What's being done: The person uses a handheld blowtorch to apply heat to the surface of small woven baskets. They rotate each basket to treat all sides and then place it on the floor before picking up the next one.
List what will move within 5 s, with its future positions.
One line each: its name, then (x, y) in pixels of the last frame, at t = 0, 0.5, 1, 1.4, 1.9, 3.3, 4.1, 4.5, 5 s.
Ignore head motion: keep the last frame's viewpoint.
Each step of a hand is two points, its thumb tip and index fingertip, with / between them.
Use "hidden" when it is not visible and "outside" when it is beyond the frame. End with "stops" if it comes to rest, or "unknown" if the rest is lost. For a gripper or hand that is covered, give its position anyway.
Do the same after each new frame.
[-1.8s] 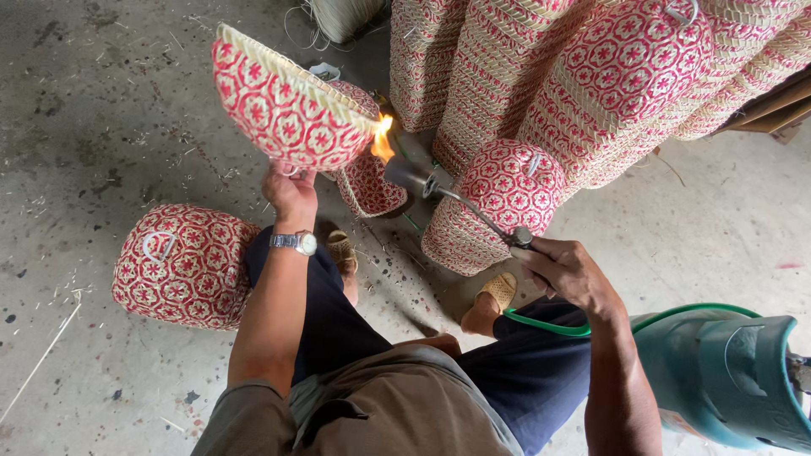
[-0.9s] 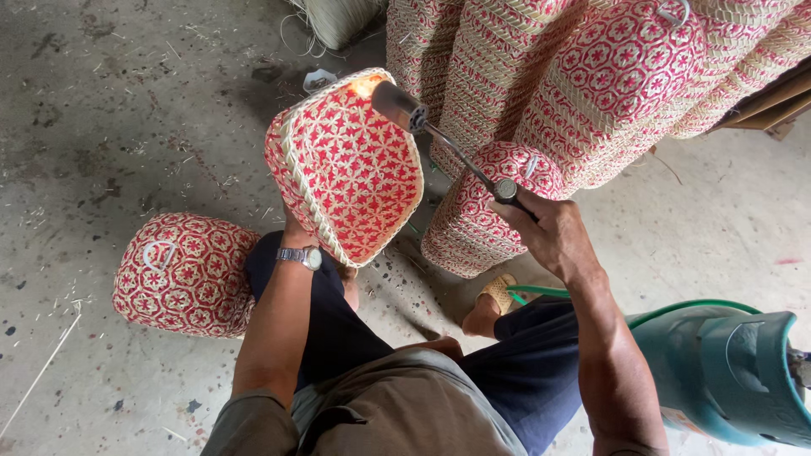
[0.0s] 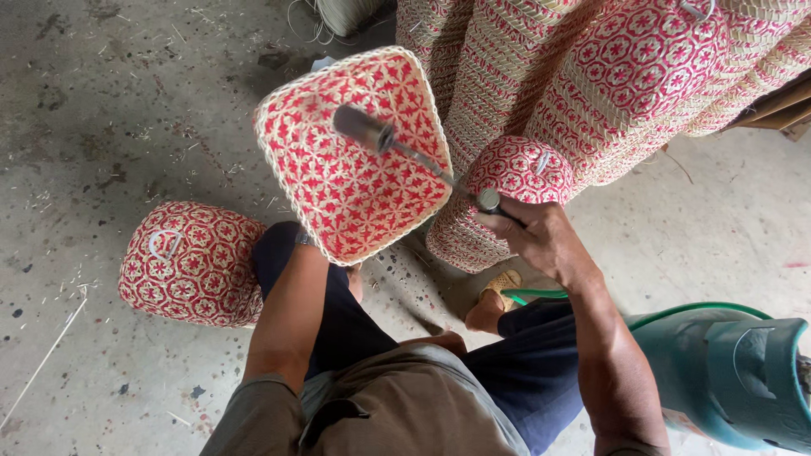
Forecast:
red and cream woven basket: hidden hidden hidden hidden hidden (440, 236) (379, 151) (352, 138) (334, 120)
blowtorch with green hose: (437, 171) (467, 163) (458, 212) (469, 223) (457, 208) (492, 121) (448, 187) (471, 214) (502, 203)
right hand: (486, 222)/(485, 206) (507, 219)/(510, 197) (516, 236)/(507, 234) (526, 242)/(531, 257) (521, 237)/(517, 251) (496, 186)/(520, 196) (455, 235)/(468, 230) (495, 256)/(502, 271) (530, 252)/(523, 269)

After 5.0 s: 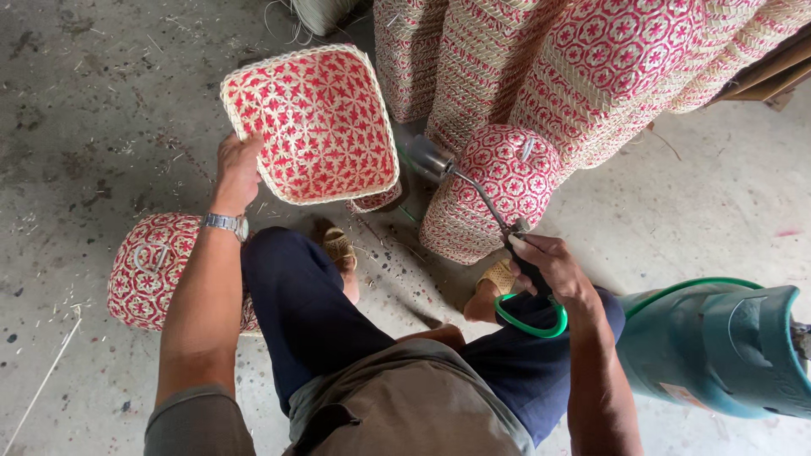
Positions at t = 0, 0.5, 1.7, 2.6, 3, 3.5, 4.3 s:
red and cream woven basket: (312, 124) (316, 118) (352, 134) (341, 161) (325, 161) (314, 137) (303, 115)
blowtorch with green hose: (483, 195) (486, 184) (479, 194) (478, 185) (483, 176) (490, 184) (443, 213)
left hand: (258, 133)/(261, 129) (250, 93)/(250, 91) (344, 110)/(337, 79) (305, 144)/(308, 141) (267, 147)/(268, 140) (235, 139)/(247, 133) (243, 138)/(259, 121)
right hand: (514, 241)/(509, 259) (521, 235)/(515, 253) (510, 242)/(514, 264) (516, 222)/(516, 241) (524, 215)/(523, 234) (521, 229)/(521, 248) (484, 251)/(493, 271)

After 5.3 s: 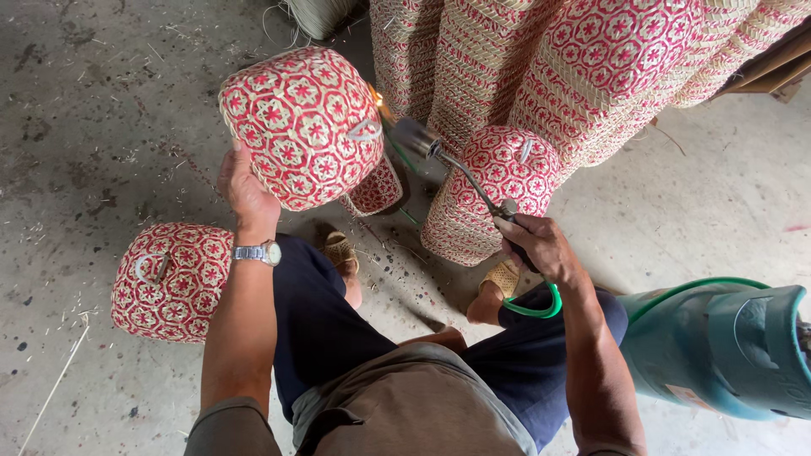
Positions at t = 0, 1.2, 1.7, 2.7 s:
red and cream woven basket: (302, 127) (333, 147) (341, 144) (322, 133)
blowtorch with green hose: (471, 179) (477, 179) (463, 157) (452, 183)
left hand: (234, 142)/(247, 139) (280, 147)/(286, 148) (302, 150)/(309, 148) (263, 158)/(286, 139)
right hand: (499, 223)/(506, 249) (506, 218)/(512, 238) (497, 199)/(504, 219) (488, 221)/(496, 244)

